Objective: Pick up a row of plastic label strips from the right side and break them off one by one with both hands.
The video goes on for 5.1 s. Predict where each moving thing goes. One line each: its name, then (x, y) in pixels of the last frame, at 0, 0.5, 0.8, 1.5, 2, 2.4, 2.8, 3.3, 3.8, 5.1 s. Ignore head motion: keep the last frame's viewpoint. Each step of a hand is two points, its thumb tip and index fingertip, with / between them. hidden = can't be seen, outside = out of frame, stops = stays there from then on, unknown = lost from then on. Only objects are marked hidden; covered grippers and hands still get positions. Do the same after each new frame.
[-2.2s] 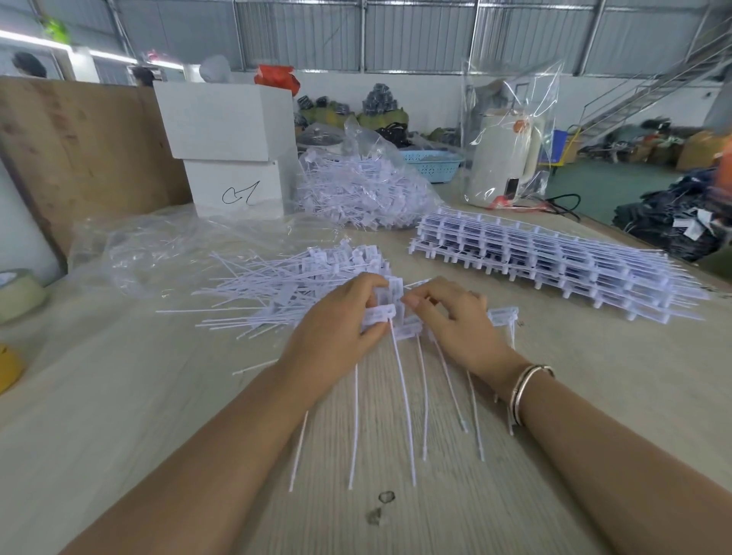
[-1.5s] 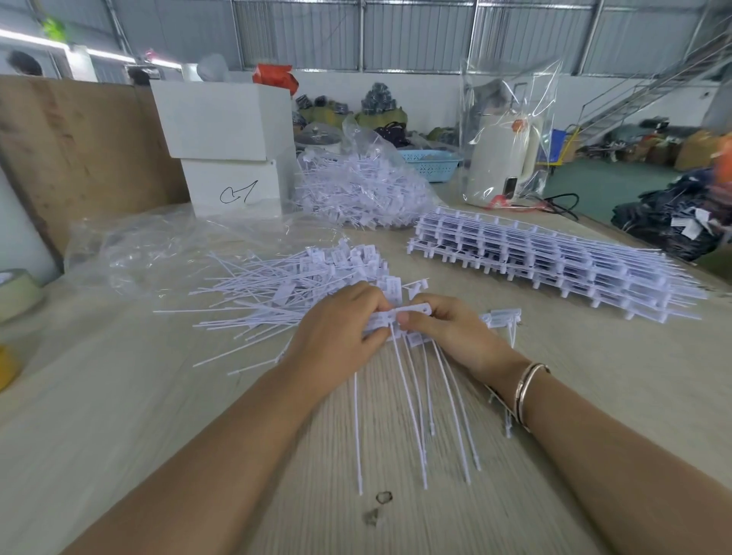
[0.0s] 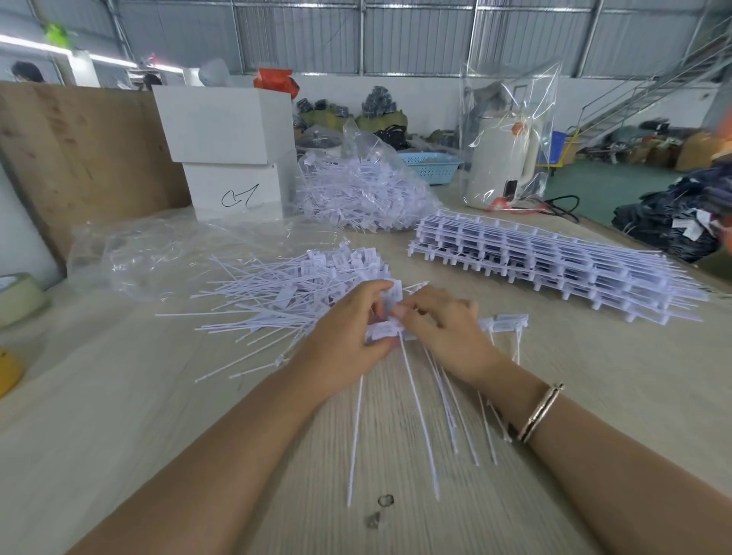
short white plastic label strip: (383, 330) (389, 321) (392, 320) (395, 318) (376, 319) hidden hidden hidden hidden hidden
small bunch of white plastic label ties: (448, 368) (448, 368) (448, 368) (448, 368) (448, 368) (448, 368) (447, 360) (417, 365) (415, 340) hidden
pile of loose white plastic label ties: (311, 286) (311, 286) (311, 286) (311, 286) (311, 286) (311, 286) (311, 286) (311, 286) (311, 286) (329, 290)
left hand: (394, 334)/(394, 285) (384, 327)/(385, 316) (387, 324)/(389, 321) (387, 316)/(399, 323) (383, 313)/(397, 302) (371, 326)/(391, 286) (415, 343)/(379, 350) (447, 366)/(387, 347) (392, 347)/(398, 341) (314, 295)/(327, 256)
right hand: (390, 308)/(391, 323) (396, 309)/(401, 331) (394, 315)/(396, 326) (401, 307)/(400, 319) (409, 299)/(424, 312) (454, 274)/(454, 278) (497, 322)/(506, 323) (445, 344)/(425, 337) (491, 306)/(473, 305) (474, 310)/(457, 315)

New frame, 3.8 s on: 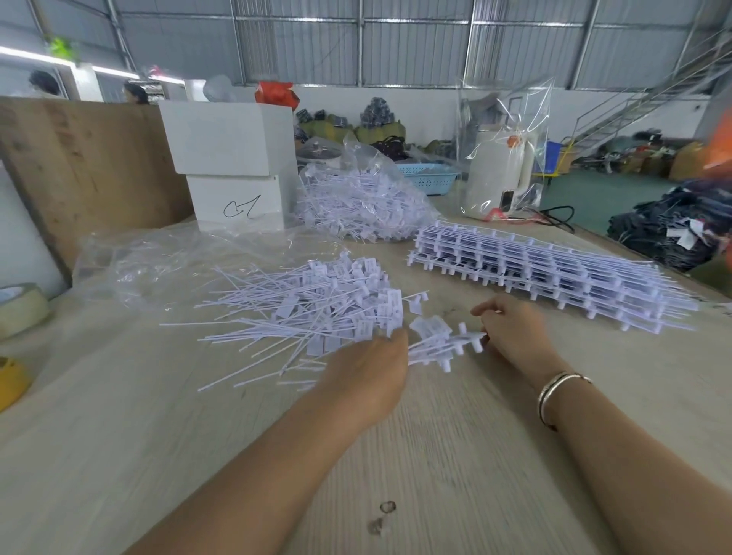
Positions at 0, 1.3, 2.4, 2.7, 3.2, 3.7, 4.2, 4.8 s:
long white plastic label strip: hidden hidden hidden hidden (522, 287) (511, 288) (502, 287) (510, 305)
left hand: (392, 355)/(398, 349) (315, 305)/(328, 267) (315, 287)/(326, 247) (454, 294)/(468, 286) (492, 276)/(503, 289) (475, 268)/(487, 279) (499, 290)/(492, 291) (512, 299)/(521, 297)
right hand: (488, 315)/(470, 314) (472, 319)/(454, 324) (470, 321)/(449, 325) (473, 316)/(455, 316) (500, 297)/(492, 284) (512, 295)/(505, 276) (510, 282)/(508, 290) (521, 291)/(515, 298)

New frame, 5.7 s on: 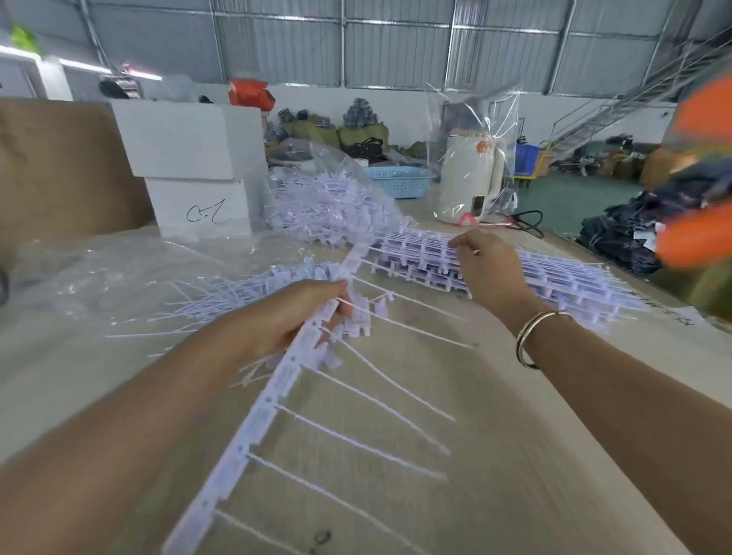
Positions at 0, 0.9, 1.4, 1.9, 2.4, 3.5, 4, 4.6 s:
long white plastic label strip: (295, 360) (218, 403) (209, 403) (207, 408) (184, 409) (211, 401) (209, 406) (180, 407)
left hand: (350, 286)/(352, 315) (388, 360)/(374, 339) (351, 376)/(356, 356) (362, 351)/(365, 366) (361, 358)/(352, 348) (354, 363)/(348, 355) (361, 360)/(357, 362) (347, 368)/(341, 332)
right hand: (464, 242)/(446, 240) (381, 336)/(386, 347) (368, 352)/(374, 368) (365, 342)/(369, 359) (363, 355)/(360, 355) (355, 359)/(349, 358) (358, 351)/(351, 353) (375, 339)/(374, 333)

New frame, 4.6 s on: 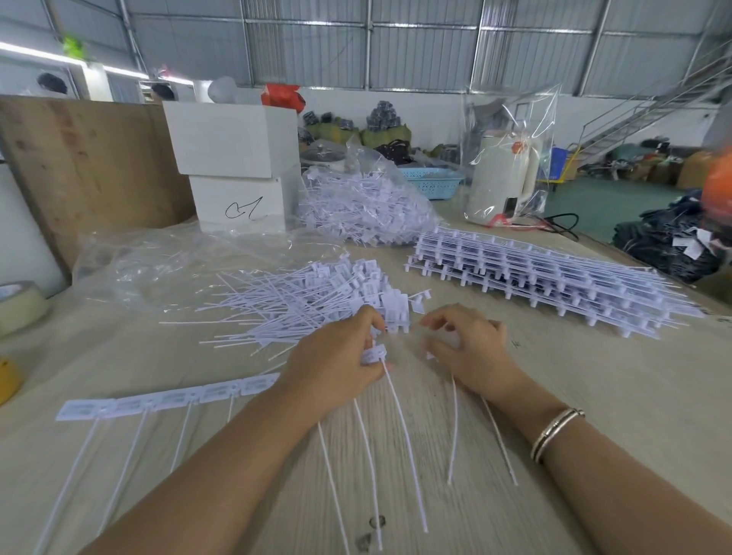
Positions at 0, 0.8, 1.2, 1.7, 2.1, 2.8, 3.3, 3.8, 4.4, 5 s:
long white plastic label strip: (234, 389) (275, 383) (274, 386) (273, 388) (277, 385) (280, 386) (265, 386) (325, 346) (323, 350) (329, 352)
left hand: (391, 360)/(385, 325) (397, 360)/(381, 355) (402, 369)/(382, 382) (405, 361)/(407, 377) (403, 348)/(410, 371) (402, 345)/(419, 365) (400, 378)/(388, 353) (401, 349)/(406, 324) (397, 344)/(397, 336) (411, 344)/(414, 338)
right hand: (418, 334)/(416, 328) (390, 352)/(398, 365) (394, 352)/(392, 356) (398, 350)/(398, 355) (403, 338)/(403, 351) (407, 347)/(408, 363) (418, 320)/(425, 322) (423, 320)/(427, 335) (401, 343)/(404, 350) (412, 334)/(413, 346)

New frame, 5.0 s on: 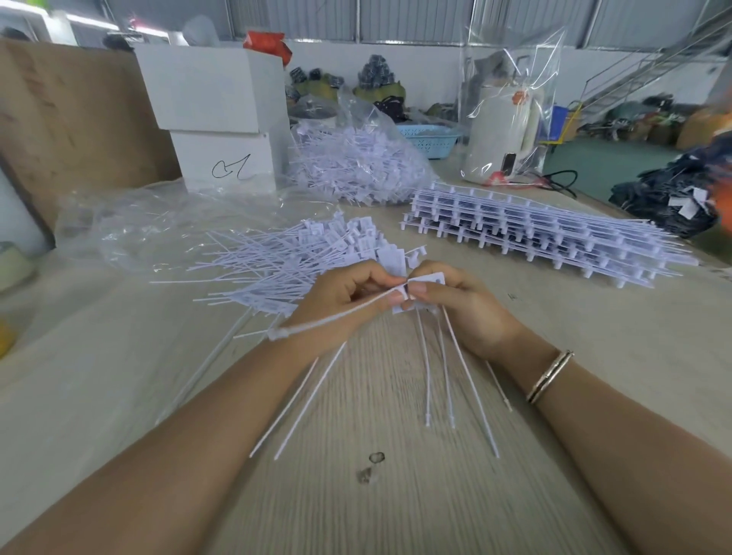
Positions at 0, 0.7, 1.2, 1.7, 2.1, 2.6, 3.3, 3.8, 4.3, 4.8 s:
long white plastic label strip: (320, 304) (298, 310) (309, 307) (330, 304) (330, 304) (344, 302) (345, 307) (319, 291) (342, 308) (347, 308)
left hand: (404, 295)/(406, 288) (394, 295)/(392, 286) (394, 309)/(398, 266) (383, 298)/(378, 292) (391, 306)/(386, 312) (395, 291)/(392, 300) (382, 276)/(372, 283) (392, 297)/(391, 259) (388, 302)/(385, 289) (394, 301)/(394, 295)
right hand: (405, 285)/(406, 297) (423, 275)/(428, 290) (379, 296)/(378, 307) (389, 297)/(397, 309) (392, 298)/(393, 307) (404, 286)/(400, 294) (421, 266)/(404, 271) (387, 288)/(382, 300) (385, 295)/(393, 309) (395, 293)/(389, 298)

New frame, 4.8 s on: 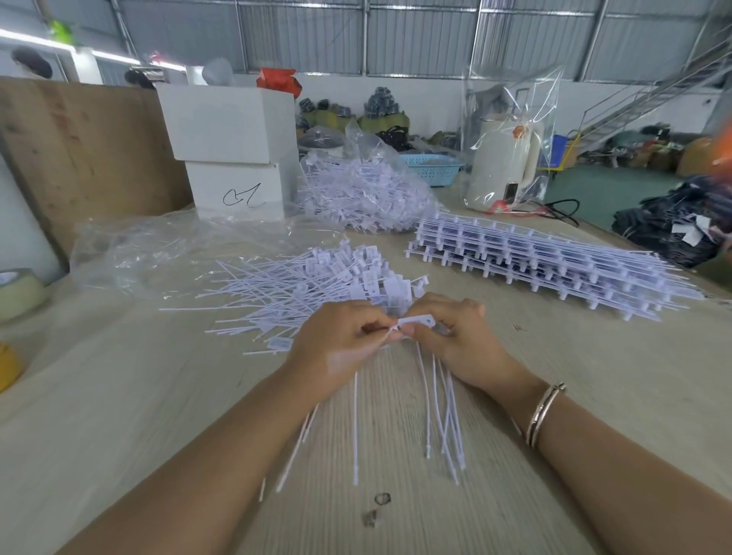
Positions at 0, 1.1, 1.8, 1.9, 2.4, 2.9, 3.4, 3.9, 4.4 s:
long white plastic label strip: (355, 339) (360, 353) (361, 346) (363, 343) (341, 344) (369, 337) (373, 347) (364, 339) (360, 339)
left hand: (401, 332)/(401, 326) (391, 341)/(407, 320) (381, 317)/(391, 321) (380, 314)/(387, 312) (405, 330)/(409, 290) (405, 331)/(392, 315) (397, 341)/(403, 334) (385, 311)/(395, 303) (399, 335)/(403, 282)
right hand: (402, 324)/(396, 329) (406, 330)/(393, 330) (426, 317)/(425, 328) (418, 315)/(404, 316) (393, 317)/(391, 334) (398, 320)/(404, 336) (397, 328)/(394, 337) (431, 299)/(414, 300) (396, 317)/(395, 328)

